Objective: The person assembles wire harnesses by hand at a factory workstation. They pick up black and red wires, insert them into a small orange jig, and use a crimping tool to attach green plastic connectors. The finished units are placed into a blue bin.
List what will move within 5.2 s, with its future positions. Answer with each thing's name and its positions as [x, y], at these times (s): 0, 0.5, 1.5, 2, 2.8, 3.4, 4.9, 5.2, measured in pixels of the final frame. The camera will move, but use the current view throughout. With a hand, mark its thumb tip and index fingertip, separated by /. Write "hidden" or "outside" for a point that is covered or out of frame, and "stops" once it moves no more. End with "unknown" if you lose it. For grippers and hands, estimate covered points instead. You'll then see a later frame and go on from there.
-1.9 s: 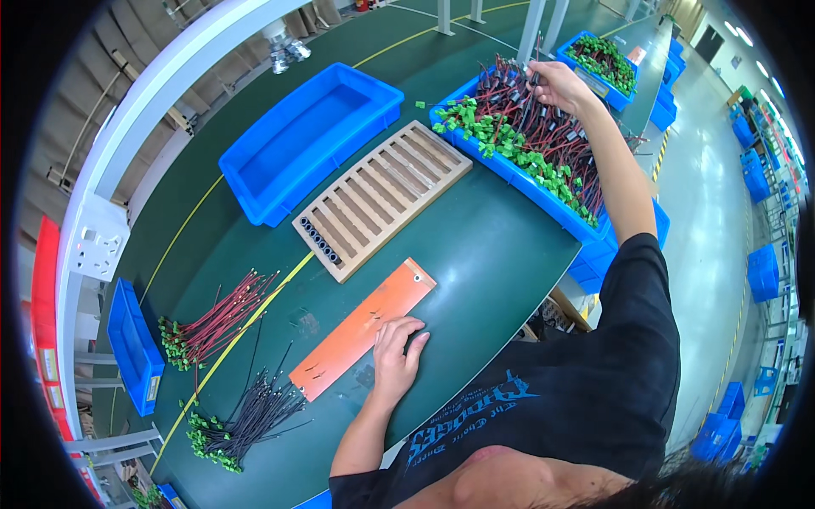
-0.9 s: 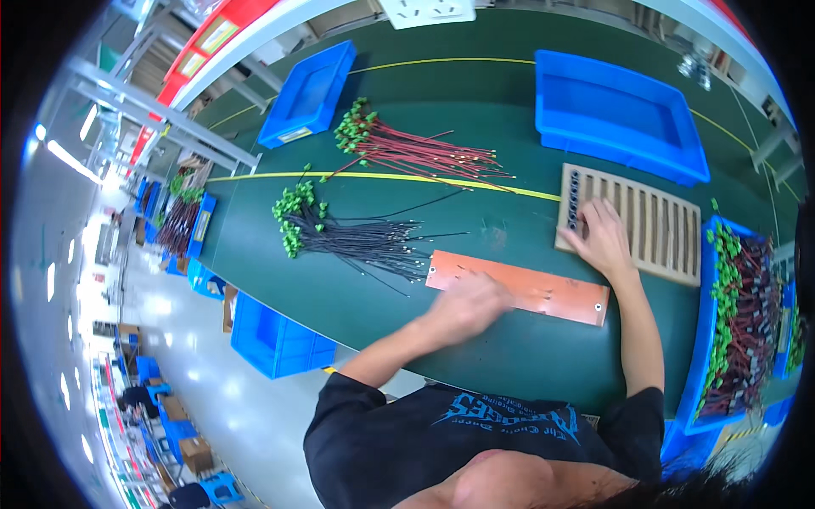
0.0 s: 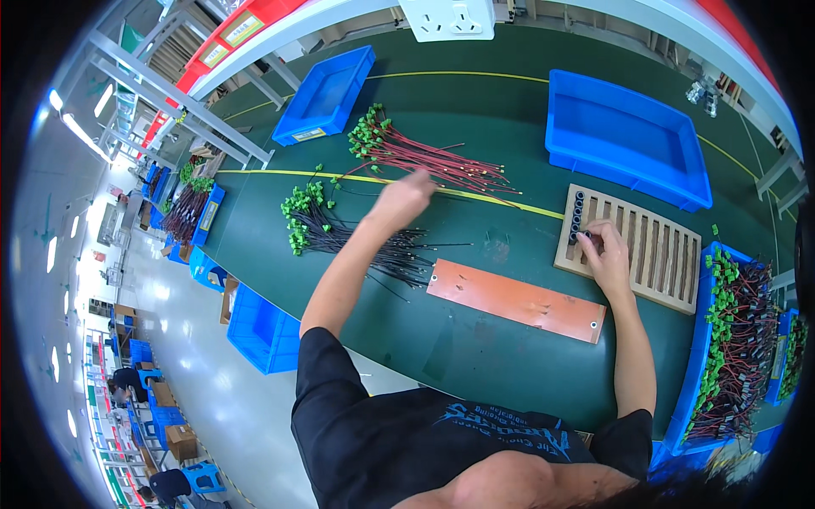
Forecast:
black ferrite core: [593, 238] [607, 226] [573, 293] [556, 302] [524, 297] stops
red and black wire pair with green connectors: hidden [409, 192] [474, 278] [480, 288] [541, 303] [529, 302] stops
left hand: [426, 198]/[430, 192] [437, 194]/[441, 192] [533, 300]/[538, 295] [542, 314]/[546, 286] [457, 294]/[464, 277] [439, 279]/[448, 265] [440, 289]/[444, 279] [449, 291]/[451, 281]
right hand: [581, 235]/[589, 230] [609, 224]/[609, 213] [577, 299]/[578, 286] [572, 304]/[561, 283] [521, 298]/[517, 288] [515, 298]/[510, 287] stops

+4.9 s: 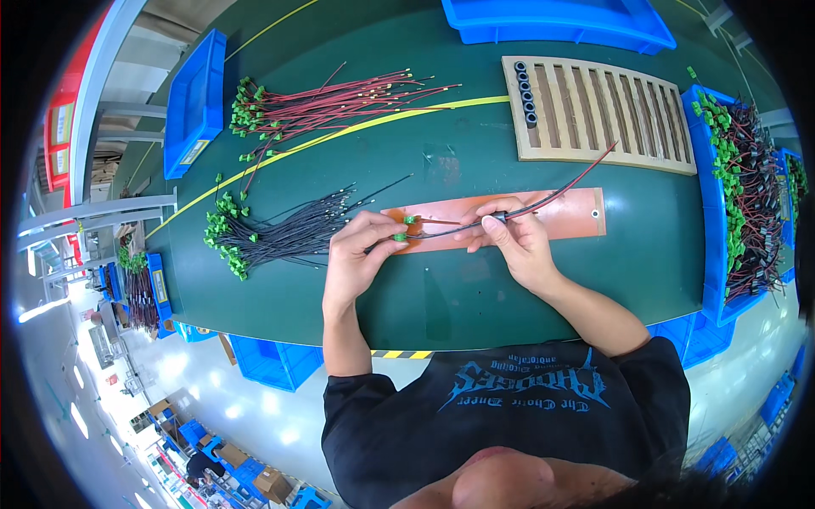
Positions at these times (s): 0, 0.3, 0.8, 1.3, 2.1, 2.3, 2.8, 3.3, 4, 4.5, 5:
black ferrite core: [495, 219] [496, 218] [487, 220] [479, 221] [486, 236] [489, 240] [515, 205] [517, 202] [518, 201] [519, 207] [522, 208]
red and black wire pair with green connectors: [509, 215] [511, 214] [504, 216] [458, 208] [470, 213] [471, 215] [507, 178] [516, 177] [515, 179] [520, 221] [523, 227]
left hand: [400, 243]/[400, 230] [412, 239]/[409, 229] [416, 241]/[419, 221] [414, 220]/[430, 182] [461, 183]/[465, 171] [463, 180]/[467, 168] [463, 184]/[470, 174] [485, 194]/[484, 185] [486, 202]/[483, 197] [491, 223]/[491, 227] [485, 227]/[494, 227]
right hand: [487, 220]/[476, 214] [488, 222]/[478, 214] [472, 228]/[466, 212] [463, 228]/[460, 216] [476, 242]/[470, 227] [475, 246]/[473, 231] [518, 206]/[517, 198] [520, 202]/[518, 194] [522, 202]/[520, 196] [525, 208]/[527, 199] [527, 209]/[541, 205]

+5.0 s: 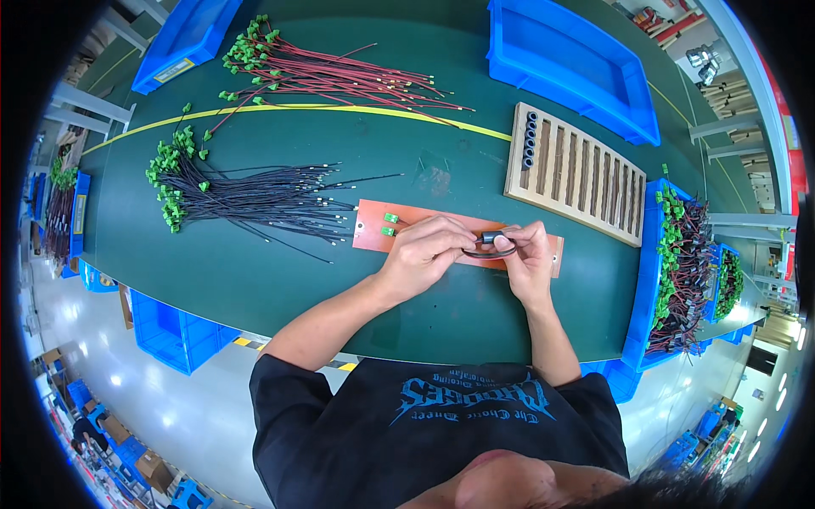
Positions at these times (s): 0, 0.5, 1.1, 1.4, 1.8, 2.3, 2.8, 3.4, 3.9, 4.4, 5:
black ferrite core: [492, 238] [484, 244] [478, 248] [485, 242] [482, 229] [469, 243] hidden hidden hidden hidden [475, 248]
red and black wire pair with green connectors: [490, 255] [482, 265] [477, 267] [489, 240] [497, 229] [487, 244] [502, 240] [501, 245] [501, 247] [499, 247] [478, 248]
left hand: [456, 246]/[467, 247] [454, 250]/[463, 254] [457, 251]/[465, 257] [468, 255]/[478, 235] [505, 239]/[507, 234] [495, 254]/[498, 251] [493, 245]/[497, 244] [496, 243]/[498, 247] [496, 247]/[496, 251] [494, 248]/[494, 252] [473, 209]/[478, 209]
right hand: [496, 240]/[509, 240] [488, 247]/[501, 246] [499, 245]/[501, 242] [553, 233]/[557, 233] [547, 240]/[550, 236] [538, 240]/[530, 236] [541, 248]/[538, 227] [530, 243]/[519, 237] [530, 242]/[517, 239] [527, 242]/[513, 242] [518, 248]/[519, 252]

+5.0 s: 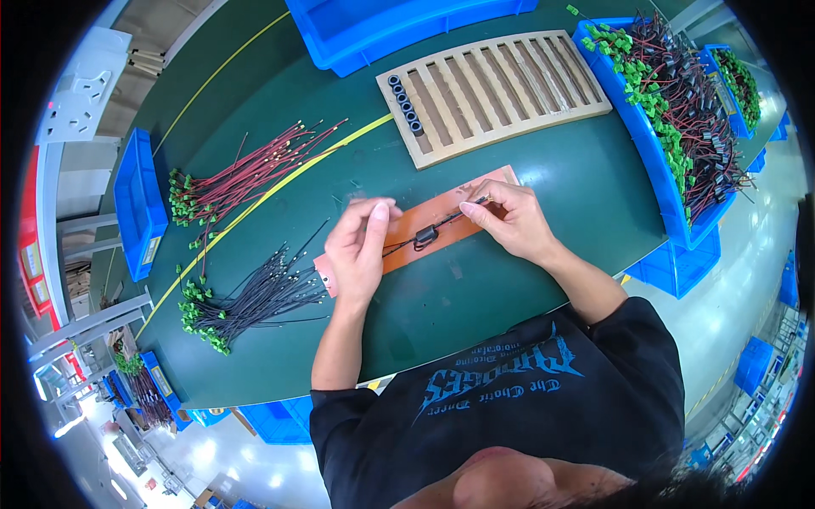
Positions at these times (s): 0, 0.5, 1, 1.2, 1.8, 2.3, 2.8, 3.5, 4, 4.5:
black ferrite core: [425, 235] [430, 229] [430, 230] [426, 227] [428, 226] [435, 224] [438, 221] [439, 223] [417, 223] [433, 239]
red and black wire pair with green connectors: [428, 234] [433, 228] [434, 227] [433, 224] [432, 225] [438, 223] [438, 222] [439, 224] [425, 206] [427, 220]
left hand: [388, 212]/[396, 207] [413, 239]/[416, 230] [417, 238]/[423, 226] [428, 239]/[426, 228] [430, 235]/[418, 219] [437, 231]/[426, 214] [483, 200]/[476, 199] [487, 190]/[478, 196] [412, 203]/[439, 211] [416, 229]/[447, 222]
right hand: [465, 208]/[474, 209] [467, 203]/[480, 203] [466, 203]/[478, 203] [466, 205]/[478, 204] [478, 200]/[491, 200] [485, 196]/[500, 197] [489, 192]/[506, 196] [491, 183]/[500, 188] [465, 134]/[462, 146] [386, 140]/[397, 155]

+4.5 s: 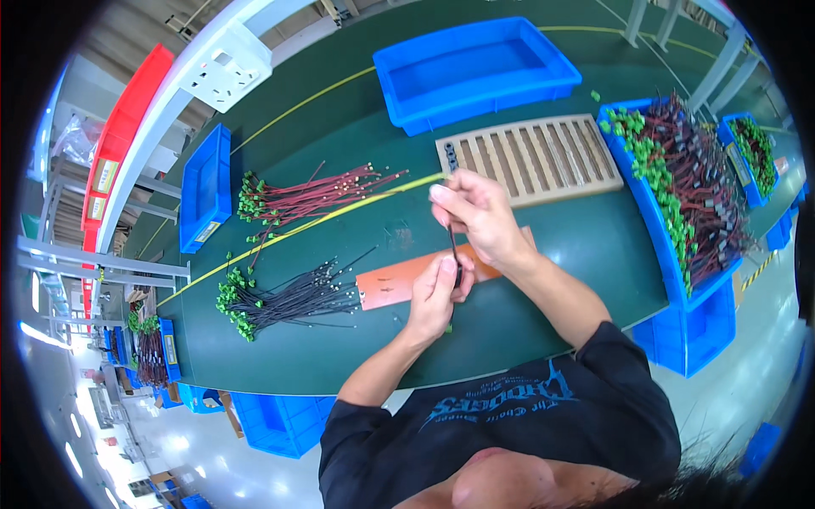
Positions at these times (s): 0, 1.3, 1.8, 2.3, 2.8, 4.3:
red and black wire pair with green connectors: [455, 255] [712, 172] hidden hidden hidden hidden
black ferrite core: [461, 191] [461, 191] [461, 191] [469, 196] [473, 188] [477, 189]
red and black wire pair with green connectors: hidden hidden hidden hidden [282, 265] [249, 281]
left hand: [445, 262]/[471, 264] [489, 294]/[489, 278] [496, 308]/[499, 299] [320, 257]/[322, 246] [259, 274]/[265, 269] [250, 287]/[248, 282]
right hand: [435, 188]/[441, 201] [727, 154]/[714, 160] [477, 197]/[493, 185] [468, 192]/[478, 189] stops

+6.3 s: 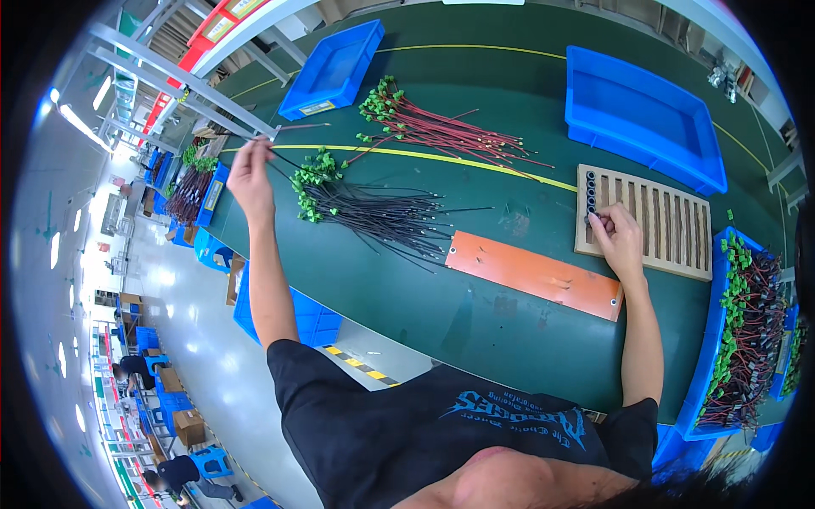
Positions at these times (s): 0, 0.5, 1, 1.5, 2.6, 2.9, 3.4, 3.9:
black ferrite core: [602, 221] [611, 234] [571, 303] hidden [595, 282] [594, 282] [601, 280] [603, 276]
red and black wire pair with green connectors: [271, 141] [439, 195] [548, 286] [544, 295] [536, 283] stops
left hand: [267, 145]/[273, 139] [429, 184]/[438, 198] [516, 288]/[514, 300] [531, 296]/[528, 301] [526, 284]/[524, 285] [524, 285]/[521, 283] [527, 284]/[524, 281] [529, 290]/[529, 288]
right hand: [594, 215]/[603, 218] [613, 227]/[601, 222] [577, 285]/[555, 272] [563, 294]/[567, 272] [605, 283]/[609, 253] [603, 283]/[611, 254] [594, 285]/[615, 249] [596, 283]/[614, 255]

